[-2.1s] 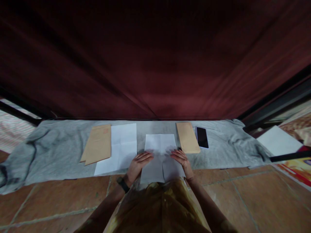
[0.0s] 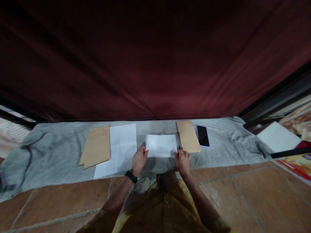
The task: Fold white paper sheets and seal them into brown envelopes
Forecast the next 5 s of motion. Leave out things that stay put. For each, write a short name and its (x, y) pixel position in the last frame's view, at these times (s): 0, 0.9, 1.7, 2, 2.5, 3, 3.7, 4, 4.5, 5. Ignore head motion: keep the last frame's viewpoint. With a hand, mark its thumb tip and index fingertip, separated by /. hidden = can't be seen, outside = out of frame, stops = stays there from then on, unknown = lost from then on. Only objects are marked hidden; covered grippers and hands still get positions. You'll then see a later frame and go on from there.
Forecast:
left hand: (147, 151)/(146, 152) (147, 149)/(145, 148) (148, 149)/(146, 148) (147, 151)/(148, 147) (150, 153)/(157, 146) (159, 154)/(160, 146) (158, 155)/(158, 145) (156, 155)/(153, 145) (162, 148)/(163, 139) (158, 145)/(156, 137)
right hand: (176, 153)/(176, 154) (176, 152)/(174, 146) (176, 153)/(175, 146) (174, 152)/(175, 147) (173, 152)/(173, 147) (172, 151)/(173, 145) (162, 152)/(163, 144) (166, 153)/(169, 144) (162, 143)/(161, 137) (162, 145)/(163, 138)

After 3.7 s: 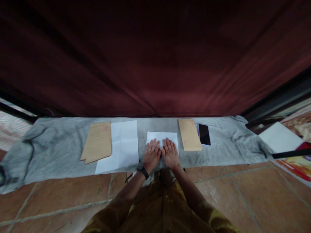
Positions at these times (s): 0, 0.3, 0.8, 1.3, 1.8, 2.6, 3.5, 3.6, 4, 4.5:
left hand: (158, 152)/(159, 142) (156, 152)/(154, 142) (162, 145)/(164, 136) (159, 143)/(157, 134) (155, 143)/(150, 136) (159, 160)/(158, 150) (161, 162)/(161, 151) (162, 163)/(160, 152) (162, 159)/(161, 149) (163, 142)/(164, 134)
right hand: (163, 149)/(164, 141) (167, 150)/(170, 141) (163, 140)/(162, 134) (163, 142)/(164, 135) (167, 145)/(170, 137) (164, 154)/(164, 145) (164, 159)/(161, 151) (165, 159)/(162, 151) stops

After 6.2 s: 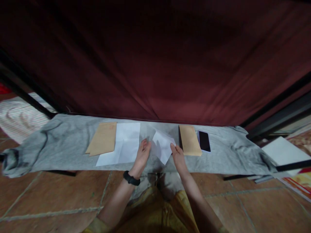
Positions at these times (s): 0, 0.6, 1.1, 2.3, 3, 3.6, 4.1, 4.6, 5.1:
left hand: (151, 141)/(149, 140) (153, 153)/(151, 153) (153, 155)/(152, 155) (164, 146)/(162, 138) (165, 157)/(166, 147) (161, 166)/(163, 158) (158, 165)/(163, 161) (158, 166)/(164, 162) (154, 160)/(157, 159)
right hand: (171, 145)/(167, 143) (171, 146)/(172, 143) (159, 152)/(158, 145) (166, 148)/(167, 140) (167, 148)/(167, 141) (171, 159)/(170, 151) (173, 169)/(170, 161) (173, 168)/(168, 160) (175, 162)/(171, 159)

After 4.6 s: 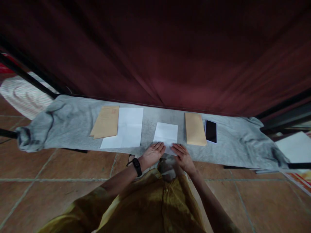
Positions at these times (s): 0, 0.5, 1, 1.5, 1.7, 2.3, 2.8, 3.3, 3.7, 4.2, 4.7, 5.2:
left hand: (159, 152)/(166, 149) (155, 147)/(158, 145) (157, 140)/(157, 143) (155, 142)/(156, 144) (155, 141)/(155, 143) (155, 139)/(154, 139) (155, 138)/(154, 138) (159, 141)/(159, 136) (167, 149)/(167, 140) stops
right hand: (175, 155)/(170, 148) (176, 150)/(173, 147) (177, 143)/(176, 147) (177, 143)/(176, 148) (176, 141)/(176, 145) (177, 140)/(177, 138) stops

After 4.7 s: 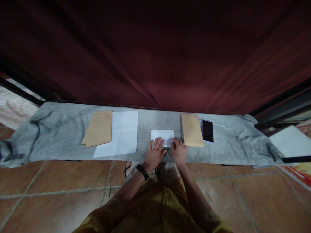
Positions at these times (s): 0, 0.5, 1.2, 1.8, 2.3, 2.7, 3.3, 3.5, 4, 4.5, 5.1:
right hand: (174, 144)/(172, 140) (174, 143)/(173, 139) (173, 143)/(172, 139) (173, 142)/(173, 138) (173, 142)/(173, 138) (173, 142)/(173, 138) (173, 142)/(173, 138) (173, 142)/(173, 138) (173, 143)/(173, 139) (161, 140)/(160, 134) (165, 142)/(168, 133)

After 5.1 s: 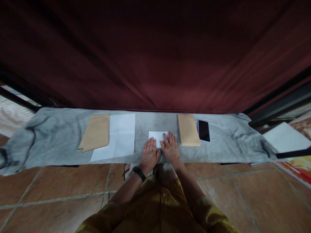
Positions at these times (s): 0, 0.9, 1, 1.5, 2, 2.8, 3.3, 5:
left hand: (158, 151)/(156, 141) (159, 142)/(154, 133) (158, 142)/(153, 133) (153, 143)/(150, 135) (152, 144)/(149, 136) (155, 146)/(154, 137) (159, 156)/(161, 147) (158, 150)/(157, 143)
right hand: (162, 143)/(164, 135) (163, 143)/(164, 135) (163, 143)/(164, 135) (167, 143)/(167, 135) (157, 147)/(157, 139) (166, 152)/(168, 142) (162, 155)/(161, 146) (169, 140)/(167, 140)

